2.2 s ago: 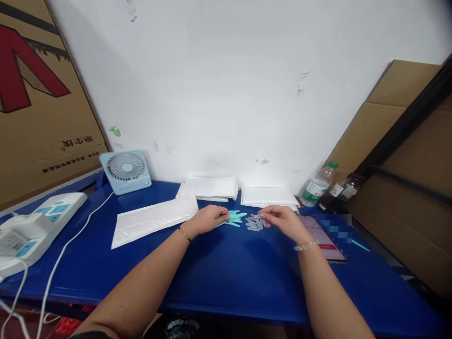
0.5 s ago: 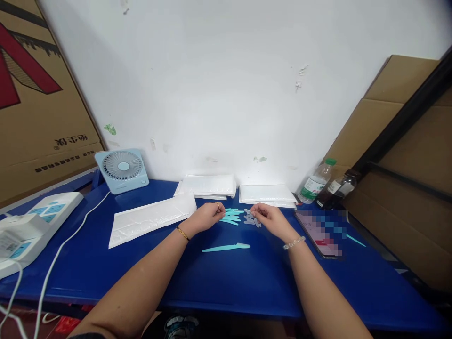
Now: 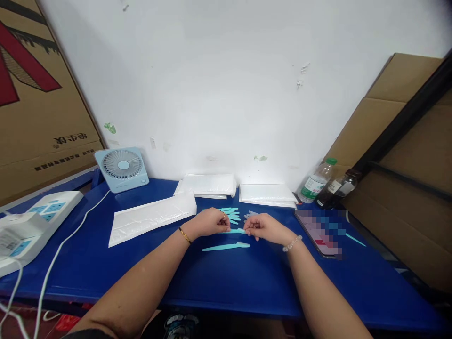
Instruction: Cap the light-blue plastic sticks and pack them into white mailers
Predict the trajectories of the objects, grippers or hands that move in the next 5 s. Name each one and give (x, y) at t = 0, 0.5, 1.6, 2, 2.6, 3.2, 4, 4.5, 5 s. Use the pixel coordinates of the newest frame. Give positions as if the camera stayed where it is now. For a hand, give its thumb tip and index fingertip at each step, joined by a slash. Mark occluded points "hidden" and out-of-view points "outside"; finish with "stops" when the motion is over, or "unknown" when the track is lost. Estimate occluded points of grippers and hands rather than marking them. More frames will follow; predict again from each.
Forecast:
left hand: (229, 229)/(226, 230) (220, 215)/(218, 215) (225, 226)/(224, 221) (221, 218)/(219, 218) (222, 217)/(220, 217) (224, 219)/(223, 216) (223, 218)/(221, 220) (227, 220)/(225, 222) (218, 212)/(217, 211)
right hand: (247, 232)/(247, 235) (254, 222)/(252, 224) (256, 221)/(254, 223) (256, 223)/(257, 224) (252, 223)/(251, 225) (252, 220)/(251, 218) (249, 222)/(249, 222) (244, 224)/(243, 225) (264, 213)/(260, 213)

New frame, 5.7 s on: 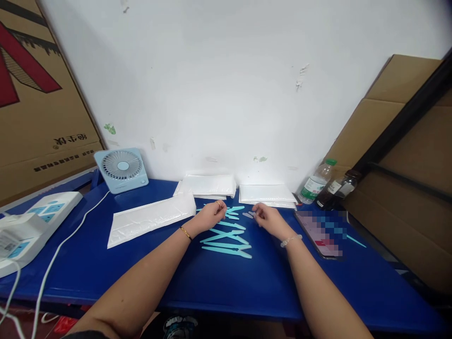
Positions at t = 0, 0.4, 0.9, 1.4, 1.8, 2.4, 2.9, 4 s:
right hand: (255, 216)/(253, 214) (258, 203)/(257, 203) (245, 217)/(246, 217) (249, 217)/(249, 220) (248, 215)/(245, 215) (244, 222)/(239, 222) (254, 215)/(253, 215) (244, 213)/(241, 213)

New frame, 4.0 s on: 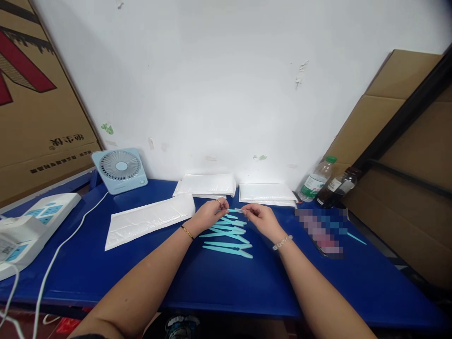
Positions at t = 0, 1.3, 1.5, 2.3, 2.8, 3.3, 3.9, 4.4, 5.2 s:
white bubble mailer: (149, 220) (149, 220) (149, 220) (149, 220) (149, 220) (149, 220) (146, 222) (198, 244) (228, 259)
bunch of light-blue plastic sticks: (228, 235) (228, 235) (228, 235) (231, 235) (238, 253) (233, 271) (284, 277) (290, 266) (285, 244)
left hand: (228, 211)/(228, 211) (226, 211)/(224, 213) (227, 213)/(225, 214) (226, 244)/(227, 229) (233, 255)/(232, 245) (247, 254)/(242, 249) (193, 249)/(185, 211) (201, 234)/(207, 229) (234, 277)/(241, 227)
right hand: (245, 212)/(241, 212) (246, 208)/(246, 207) (245, 212)/(245, 211) (236, 246)/(231, 228) (246, 254)/(239, 243) (234, 251)/(232, 212) (285, 239)/(286, 254) (288, 236)/(290, 242) (281, 219)/(285, 224)

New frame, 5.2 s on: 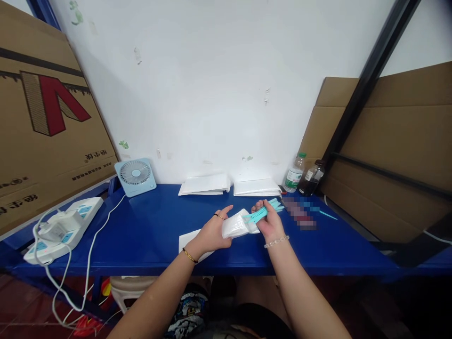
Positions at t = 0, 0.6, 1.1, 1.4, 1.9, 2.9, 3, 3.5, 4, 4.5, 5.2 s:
white bubble mailer: (225, 233) (230, 215) (228, 212) (222, 217) (215, 215) (212, 233) (211, 234) (203, 196) (255, 184) (257, 191) (257, 191)
white bubble mailer: hidden hidden hidden hidden hidden hidden hidden hidden hidden (253, 192) (217, 207)
bunch of light-blue plastic sticks: (263, 213) (259, 175) (244, 172) (230, 183) hidden hidden hidden hidden hidden hidden hidden
left hand: (229, 241)/(232, 206) (239, 221)/(232, 189) (237, 212)/(220, 185) (231, 213)/(212, 185) (212, 206)/(211, 185) (204, 254)/(205, 248) (205, 259)/(206, 250) (177, 234)/(171, 218) (181, 232)/(174, 218) (185, 231)/(179, 219) (211, 192)/(195, 180)
right hand: (263, 200)/(265, 202) (253, 164)/(249, 169) (233, 166)/(230, 171) (217, 190)/(215, 183) (225, 194)/(217, 178) (221, 262)/(214, 249) (220, 261)/(214, 256) (214, 187)/(214, 190) (235, 177)/(238, 175) (269, 186)/(268, 187) (241, 235)/(241, 206)

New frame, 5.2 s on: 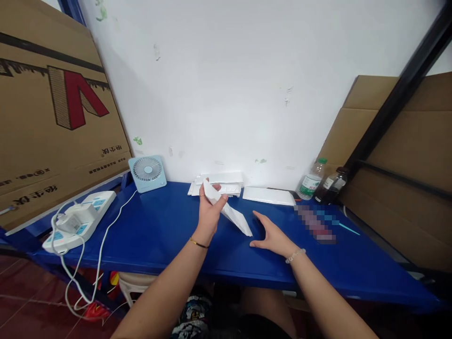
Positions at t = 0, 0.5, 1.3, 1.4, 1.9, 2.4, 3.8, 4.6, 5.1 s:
white bubble mailer: (229, 211) (235, 198) (175, 174) (178, 188) (168, 214) stops
bunch of light-blue plastic sticks: hidden (261, 231) (228, 223) (228, 225) (235, 192) stops
left hand: (225, 195)/(208, 181) (234, 176)/(218, 162) (183, 162)/(167, 140) (197, 185)/(188, 160) (232, 215)/(231, 212) (237, 212)/(233, 216) (236, 219)/(233, 218) (230, 205)/(227, 207) (234, 212)/(231, 215)
right hand: (252, 242)/(253, 211) (247, 244)/(247, 209) (236, 228)/(231, 218) (237, 231)/(231, 221) (251, 224)/(250, 220) (247, 215)/(248, 215) (250, 227)/(251, 226) (256, 214)/(257, 213) (253, 218)/(255, 217)

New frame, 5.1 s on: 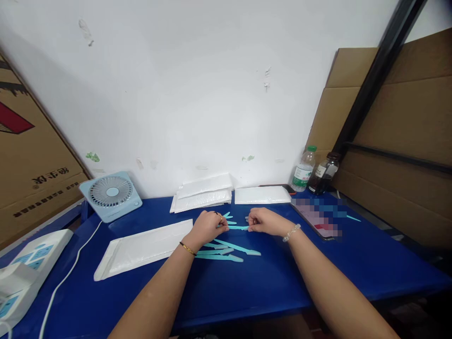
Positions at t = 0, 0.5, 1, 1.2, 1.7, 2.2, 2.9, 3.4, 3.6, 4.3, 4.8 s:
light-blue plastic stick: (219, 257) (219, 257) (219, 257) (219, 257) (219, 257) (219, 257) (218, 279) (228, 235) (224, 225) hidden hidden
left hand: (228, 227)/(225, 231) (230, 242)/(227, 242) (216, 231)/(216, 225) (205, 250)/(205, 245) (223, 227)/(222, 229) (223, 244)/(221, 244) (224, 279)/(223, 264) (226, 234)/(227, 237) (222, 225)/(222, 228) (227, 228)/(227, 230) (227, 235)/(226, 233)
right hand: (251, 230)/(253, 228) (251, 232)/(253, 231) (253, 221)/(256, 224) (250, 220)/(252, 223) (243, 221)/(247, 226) (243, 223)/(244, 226) (249, 216)/(251, 221) (243, 234)/(244, 235) (250, 214)/(247, 215) (245, 226)/(242, 226) (259, 232)/(257, 229)

